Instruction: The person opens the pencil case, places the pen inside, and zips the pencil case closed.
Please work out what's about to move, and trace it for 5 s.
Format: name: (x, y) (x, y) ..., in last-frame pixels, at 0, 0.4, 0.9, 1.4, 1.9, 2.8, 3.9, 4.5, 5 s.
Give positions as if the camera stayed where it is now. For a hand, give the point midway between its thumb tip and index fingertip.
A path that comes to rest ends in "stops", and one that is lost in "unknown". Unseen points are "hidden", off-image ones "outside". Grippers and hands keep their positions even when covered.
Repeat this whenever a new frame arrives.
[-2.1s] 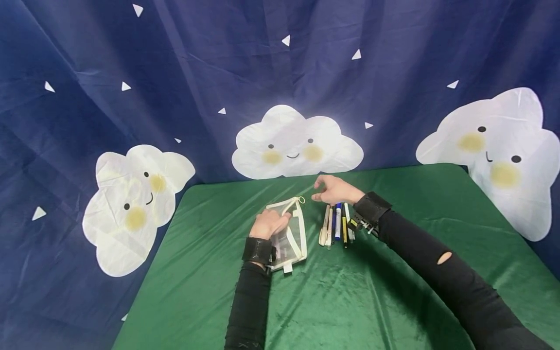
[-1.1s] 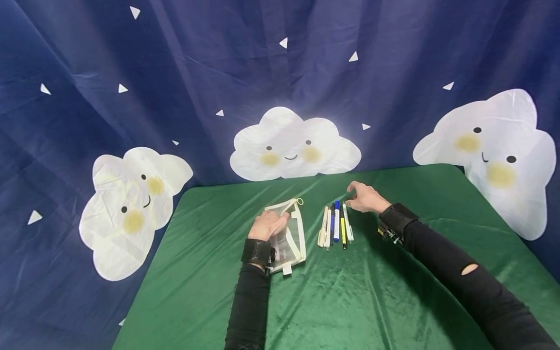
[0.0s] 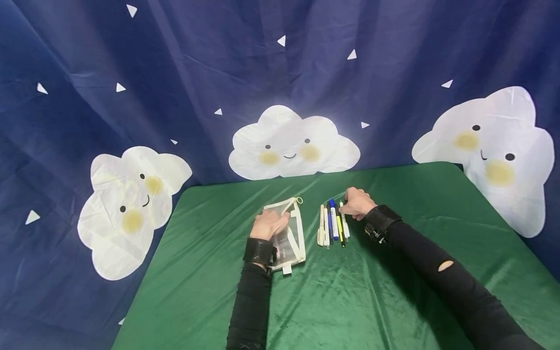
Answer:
white pen: (345, 223) (348, 224) (352, 221) (364, 204) (371, 179) (349, 163) (309, 193) (295, 211) (291, 215)
right hand: (345, 206) (347, 209) (351, 206) (363, 188) (370, 161) (357, 145) (316, 178) (301, 195) (293, 210)

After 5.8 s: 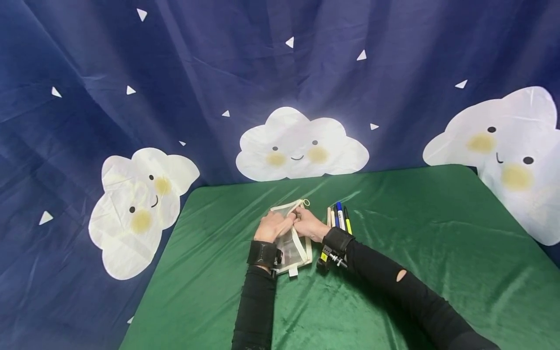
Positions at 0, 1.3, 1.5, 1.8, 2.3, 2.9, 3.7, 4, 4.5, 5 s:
right hand: (290, 221) (285, 238) (285, 243) (284, 246) (295, 248) (298, 224) (315, 175) (332, 170) (345, 185) (346, 202)

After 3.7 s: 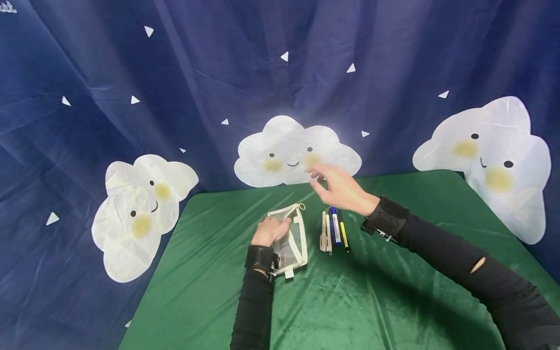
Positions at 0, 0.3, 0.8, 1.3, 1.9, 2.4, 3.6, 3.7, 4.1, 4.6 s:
yellow and black pen: (343, 232) (343, 232) (343, 232) (343, 232) (343, 232) (342, 234) (356, 219) (358, 217) (364, 200) (365, 180)
right hand: (309, 177) (325, 173) (338, 188) (340, 205) (340, 214) (339, 218) (349, 202) (351, 199) (359, 183) (364, 162)

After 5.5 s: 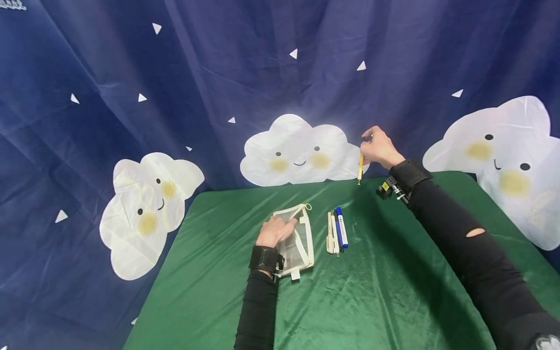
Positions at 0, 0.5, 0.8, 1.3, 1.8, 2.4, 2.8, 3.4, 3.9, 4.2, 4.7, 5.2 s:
yellow and black pen: (361, 162) (349, 172) (338, 181) (322, 197) (311, 214) (302, 221) (299, 227) hidden hidden hidden hidden hidden
right hand: (364, 140) (356, 156) (347, 165) (331, 180) (320, 195) (306, 210) (301, 217) (293, 228) (290, 230) (289, 236) (288, 252) (287, 254)

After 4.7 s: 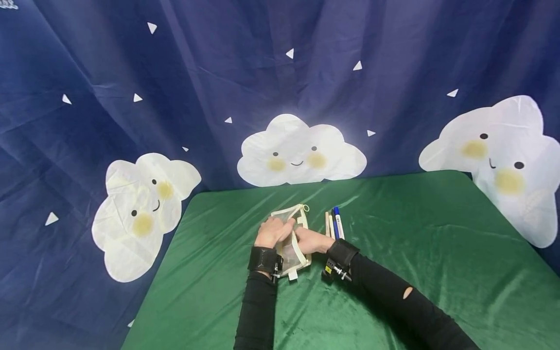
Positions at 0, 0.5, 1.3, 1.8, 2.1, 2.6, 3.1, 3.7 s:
right hand: (286, 252) (285, 255) (297, 235) (298, 209) (305, 187) (325, 176) (333, 197) (335, 209)

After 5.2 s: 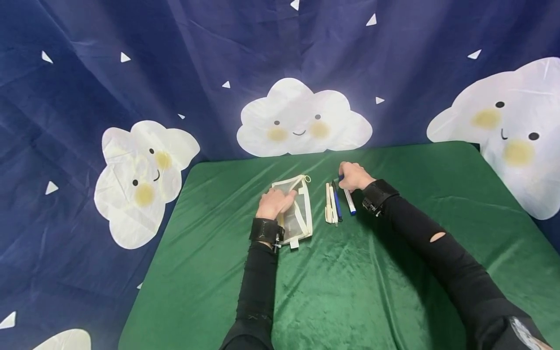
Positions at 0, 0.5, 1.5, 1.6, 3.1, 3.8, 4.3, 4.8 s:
white marker with blue cap: (347, 196) (353, 179) (332, 168) (329, 170) (302, 194) (296, 203) (293, 214) (292, 219)
right hand: (342, 178) (348, 160) (335, 149) (332, 151) (304, 180) (298, 193) (294, 199) (295, 202)

